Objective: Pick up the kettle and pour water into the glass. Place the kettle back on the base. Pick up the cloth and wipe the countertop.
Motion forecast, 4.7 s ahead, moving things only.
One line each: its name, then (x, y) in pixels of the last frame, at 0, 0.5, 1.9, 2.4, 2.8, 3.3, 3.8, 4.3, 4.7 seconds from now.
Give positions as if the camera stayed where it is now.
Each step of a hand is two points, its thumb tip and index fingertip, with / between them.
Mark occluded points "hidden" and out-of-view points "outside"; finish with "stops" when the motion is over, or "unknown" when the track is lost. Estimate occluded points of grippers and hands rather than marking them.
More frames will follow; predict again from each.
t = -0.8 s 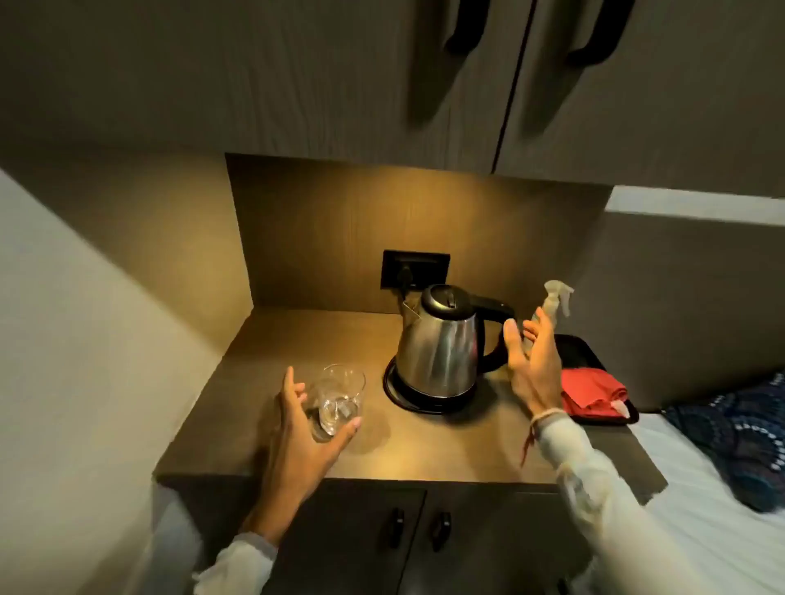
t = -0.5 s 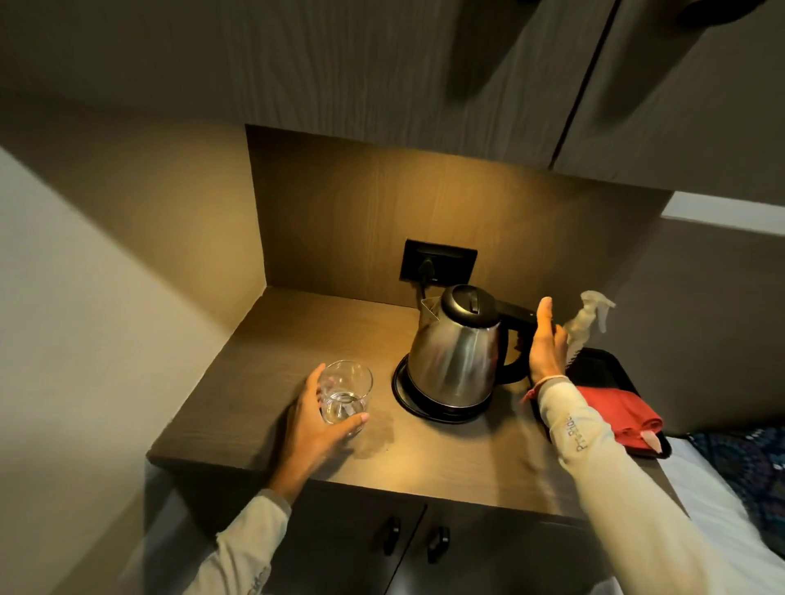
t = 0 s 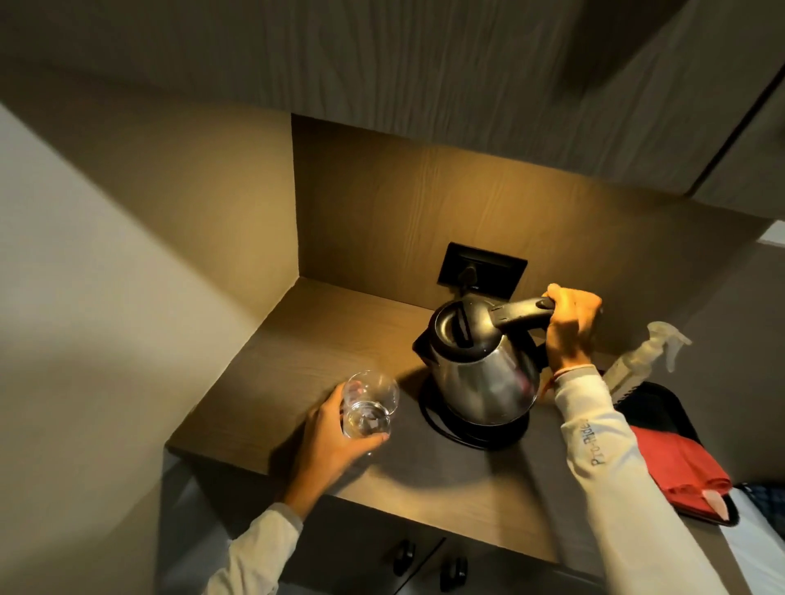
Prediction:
stainless steel kettle with black handle: (482, 364) (460, 351) (459, 356) (476, 362) (488, 366) (500, 371) stops
left hand: (388, 437)/(356, 383) (388, 432)/(359, 378) (386, 434)/(361, 380) (388, 418)/(344, 344) (464, 377)/(455, 331) (488, 372)/(475, 327) (544, 362)/(533, 297) (675, 432)/(663, 366) (650, 419)/(629, 359)
right hand: (550, 288)/(550, 320) (470, 254)/(486, 290) (452, 254)/(462, 276) unknown

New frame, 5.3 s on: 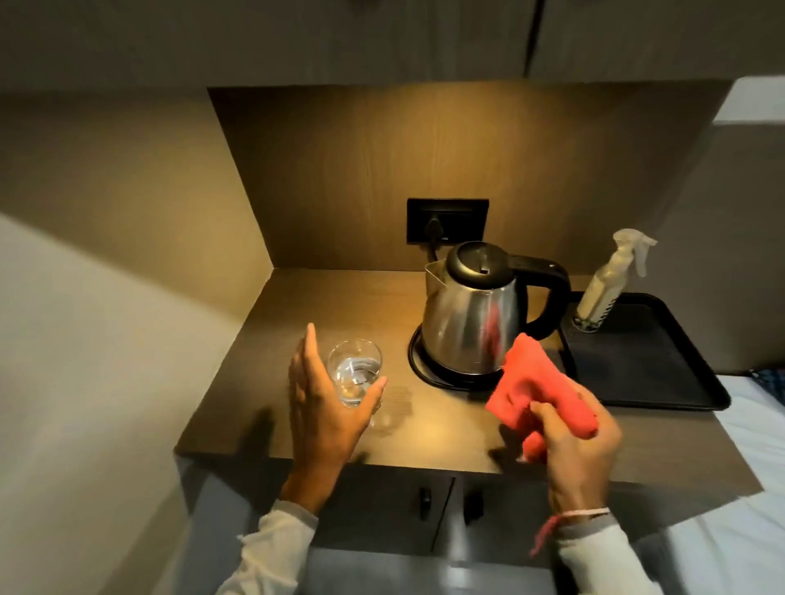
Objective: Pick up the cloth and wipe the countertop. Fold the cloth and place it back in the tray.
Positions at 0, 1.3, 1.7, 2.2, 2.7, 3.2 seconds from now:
clear drinking glass: (355, 372) (303, 347) (328, 344) (357, 366) (346, 374) (346, 374)
red cloth: (535, 393) (446, 416) (325, 446) (467, 418) (599, 382) (678, 362)
left hand: (385, 382)/(312, 326) (327, 378)/(298, 332) (351, 371)/(324, 329) (375, 394)/(346, 352) (583, 376)/(548, 339) (647, 378)/(629, 353)
right hand: (499, 410)/(496, 413) (427, 454)/(448, 414) (343, 469)/(328, 452) (515, 402)/(489, 388) (601, 376)/(595, 354) (674, 353)/(687, 342)

